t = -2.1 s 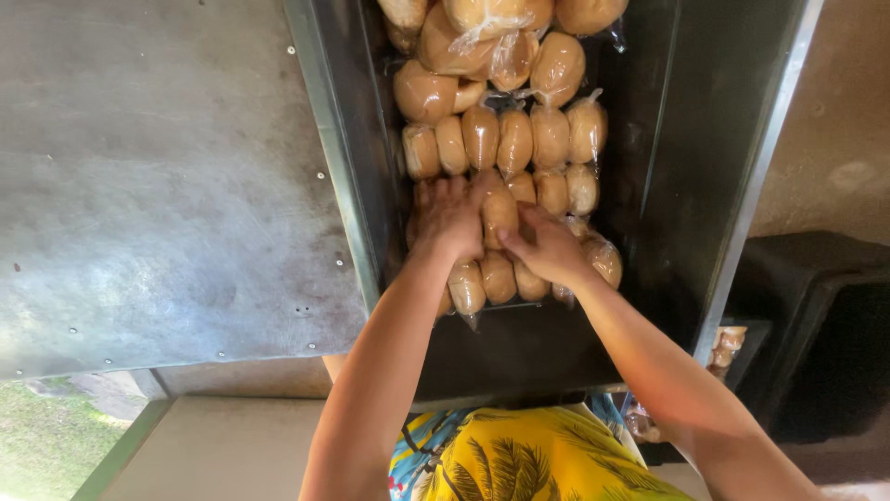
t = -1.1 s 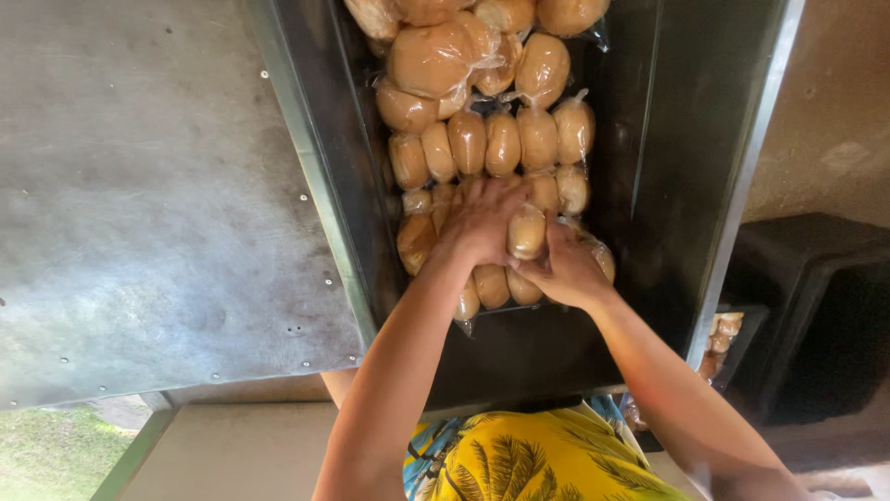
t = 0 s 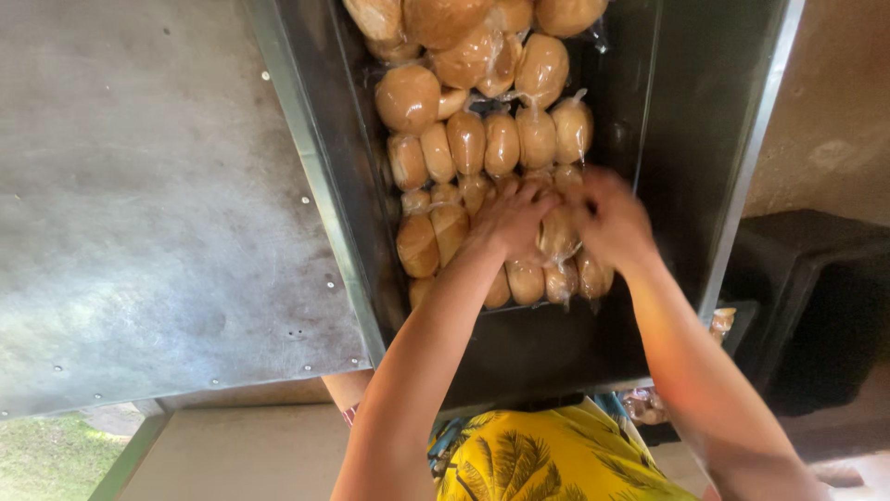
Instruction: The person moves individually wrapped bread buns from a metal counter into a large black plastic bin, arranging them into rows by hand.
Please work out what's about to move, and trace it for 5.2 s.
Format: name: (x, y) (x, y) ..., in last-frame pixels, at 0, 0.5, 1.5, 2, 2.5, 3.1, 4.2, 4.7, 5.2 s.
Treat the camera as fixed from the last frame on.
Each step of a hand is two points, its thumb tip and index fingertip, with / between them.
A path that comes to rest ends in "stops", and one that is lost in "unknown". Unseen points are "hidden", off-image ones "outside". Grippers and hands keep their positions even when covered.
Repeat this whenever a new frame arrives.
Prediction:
wrapped golden bun: (445, 17) (452, 33) (550, 162) (589, 212) stops
wrapped round brown bun: (407, 97) (407, 97) (421, 85) (479, 161) (444, 342) stops
wrapped golden bun: (466, 58) (466, 58) (466, 58) (480, 58) (571, 266) stops
wrapped bun with toasted base: (449, 103) (449, 103) (449, 103) (449, 103) (430, 75) (445, 285) stops
wrapped bun with toasted base: (502, 64) (502, 64) (502, 64) (502, 64) (502, 64) (502, 64) (502, 64) (486, 47) (485, 50)
left hand: (541, 274)/(564, 196) (570, 253)/(559, 192) (411, 82)/(402, 49) (515, 168)/(475, 133) outside (408, 40)/(403, 44) (405, 99)/(414, 51) (448, 99)/(438, 30) (465, 57)/(460, 36)
right hand: (567, 208)/(572, 180) (460, 1)/outside (489, 100)/(515, 40) (488, 69)/(511, 31) (444, 92)/(447, 79) (433, 128)/(436, 71) (450, 110)/(452, 90) (462, 67)/(513, 28) (483, 63)/(494, 60)

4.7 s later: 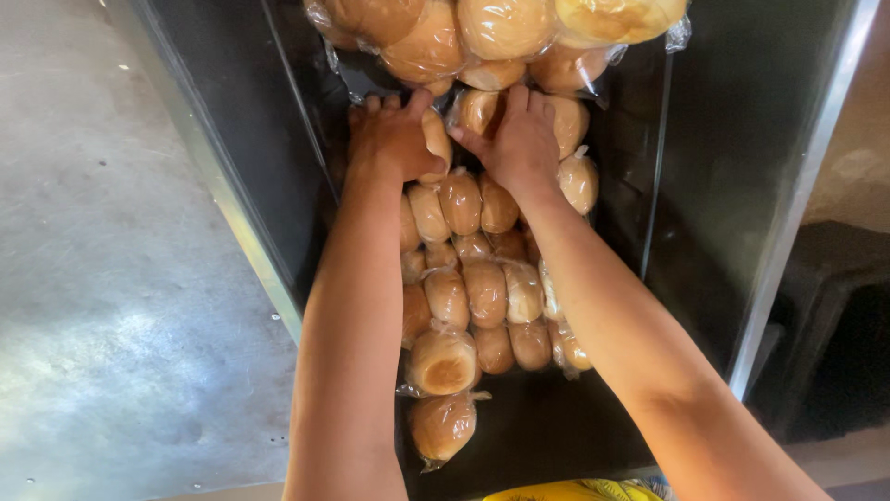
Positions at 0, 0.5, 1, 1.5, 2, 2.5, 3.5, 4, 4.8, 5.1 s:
wrapped bun with toasted base: (480, 111) (478, 115) (477, 136) (478, 137) hidden hidden hidden hidden hidden hidden
wrapped oval bun: (565, 124) (565, 124) (535, 117) (509, 135) (508, 135) (505, 142) hidden hidden hidden (531, 137)
wrapped brown bun: (570, 68) (570, 68) (570, 68) (570, 68) (555, 101) (543, 119) (552, 122) (552, 122) hidden hidden
large wrapped yellow bun: (619, 17) (619, 17) (619, 17) (619, 17) (619, 17) (619, 17) (596, 51) (581, 199) (576, 111) (570, 112)
left hand: (441, 168)/(427, 95) (458, 121)/(452, 96) (468, 176)/(486, 94) (478, 173)/(481, 87) (506, 187)/(524, 96) (488, 172)/(502, 111) (510, 153)/(516, 98) (531, 146)/(530, 107) (533, 147)/(537, 94) (513, 189)/(530, 145)
right hand: (455, 135)/(509, 91) (477, 132)/(489, 130) (511, 141)/(568, 100) (534, 132)/(537, 157) (539, 142)/(579, 91) (552, 121)/(574, 82) (588, 43)/outside (606, 191)/(574, 151) (552, 169)/(572, 114) (536, 182)/(557, 130)

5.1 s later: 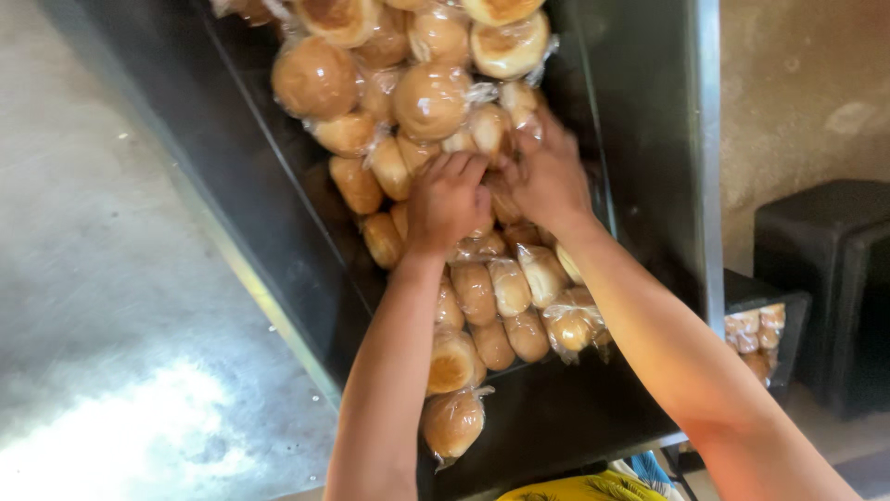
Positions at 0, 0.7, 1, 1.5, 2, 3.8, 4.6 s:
large wrapped round bun: (431, 100) (504, 157) (545, 245) (578, 263) stops
large wrapped brown bun: (314, 77) (372, 103) (387, 173) (387, 268) hidden (379, 269) (379, 269)
wrapped golden bun: (343, 131) (392, 213) (406, 237) (423, 267) (415, 262) hidden (407, 246)
wrapped pale bun with toasted base: (509, 43) (509, 43) (509, 43) (509, 43) (509, 43) (502, 66) (496, 35)
left hand: (480, 182)/(486, 140) (364, 133)/(359, 76) (388, 201)/(379, 128) (402, 241)/(395, 225) (429, 285)/(417, 215) (476, 262)/(458, 196) (506, 256)/(498, 196)
right hand: (503, 174)/(514, 126) (557, 157)/(531, 98) (581, 236)/(522, 199) (427, 248)/(427, 216) (432, 195)/(427, 177) (511, 99)/(533, 42) (482, 40)/(521, 9)

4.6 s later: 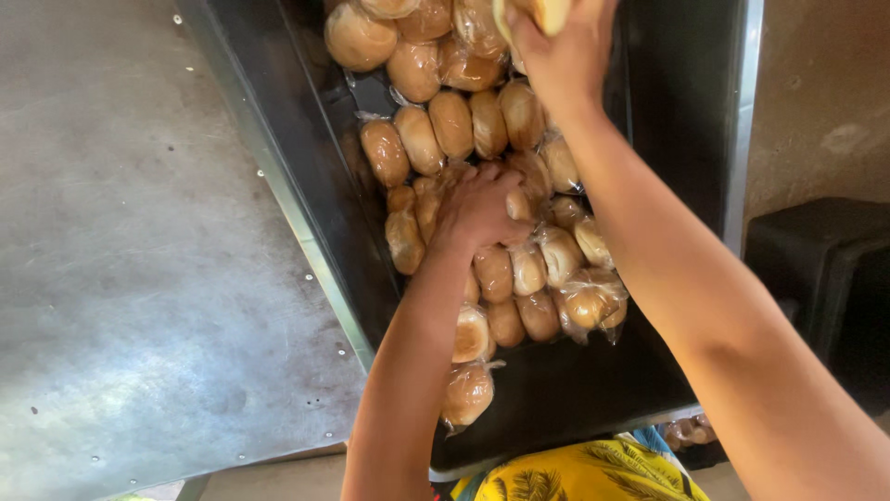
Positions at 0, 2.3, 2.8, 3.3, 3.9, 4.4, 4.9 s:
wrapped pale bun with toasted base: (535, 14) outside outside hidden hidden hidden hidden
wrapped round bun: hidden (468, 217) (475, 265) stops
wrapped round bun: hidden (502, 298) (544, 330) (544, 330) hidden hidden hidden
wrapped bun with dark base: hidden outside outside outside (568, 337) stops
left hand: (523, 233)/(518, 176) (434, 35)/outside (387, 14)/outside outside (366, 57)/(364, 10) (391, 106)/(375, 60) (444, 80)/(424, 19)
right hand: (520, 19)/outside (520, 157)/(514, 135) (497, 27)/outside outside (441, 95)/(462, 30) (446, 18)/outside outside

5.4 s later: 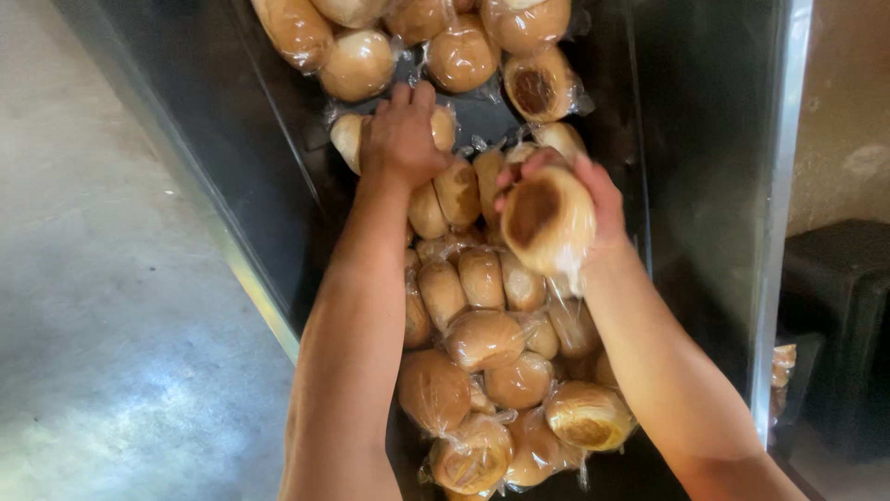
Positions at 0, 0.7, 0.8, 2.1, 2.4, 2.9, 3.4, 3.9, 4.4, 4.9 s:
large wrapped golden bun: (548, 220) (600, 248) (600, 248) (600, 248) hidden hidden hidden hidden hidden hidden
wrapped bun with dark base: (538, 85) (538, 85) (538, 85) (538, 85) (538, 85) (538, 85) (520, 107) (500, 104) (477, 101) (483, 111)
wrapped pale bun: hidden hidden hidden hidden hidden hidden (469, 72) (470, 45) (530, 109) hidden
left hand: (453, 160)/(427, 99) (428, 165)/(396, 81) (431, 171)/(396, 91) outside outside (720, 276)/(730, 253) (577, 102)/(558, 65) (533, 84)/(516, 69) (504, 119)/(466, 79) (582, 86)/(578, 49)
right hand: (611, 141)/(542, 174) (436, 142)/(469, 86) (436, 139)/(472, 82) (824, 356)/(814, 340) outside outside (491, 92)/(450, 59) (487, 61)/outside (542, 76)/(498, 55) (567, 57)/(501, 14)

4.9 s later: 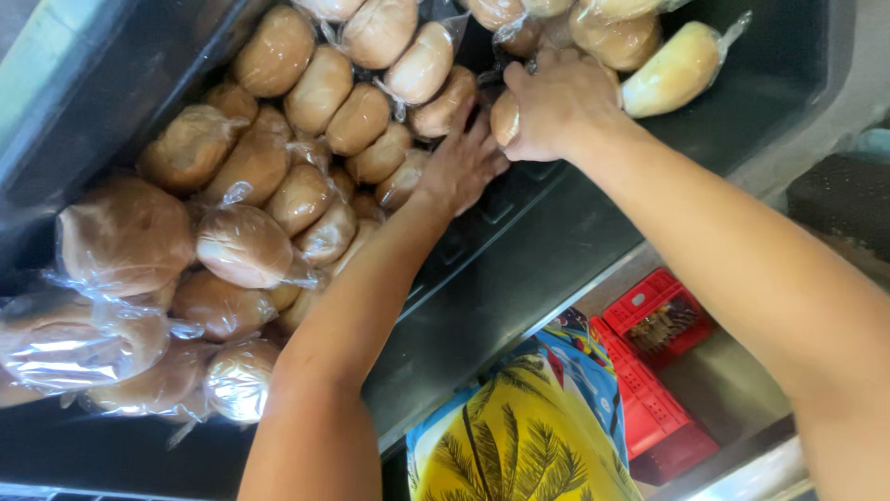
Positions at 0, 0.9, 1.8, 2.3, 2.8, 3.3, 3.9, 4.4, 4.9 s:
wrapped yellow bun: (673, 70) (673, 70) (734, 24) (379, 134) (346, 114) (311, 92) (308, 98) (304, 103) (302, 104)
wrapped pale oval bun: hidden hidden (494, 70) (286, 68) (227, 85) (235, 81) stops
wrapped pale round bun: hidden hidden (604, 117) (604, 117) (604, 117) (604, 117) (576, 134) (371, 240) (307, 177)
left hand: (492, 172)/(510, 153) (486, 167)/(500, 125) (513, 87)/(464, 31) (314, 115)/(258, 47) (338, 133)/(359, 68) (277, 148)/(327, 85) (372, 191)/(384, 119) (363, 225)/(379, 136) (399, 195)/(407, 169)
right hand: (518, 150)/(522, 78) (511, 134)/(516, 113) (793, 45)/outside (421, 160)/(388, 93) (357, 132)/(352, 96) outside (478, 89)/(498, 58) (413, 169)/(405, 166) (479, 75)/(534, 40)

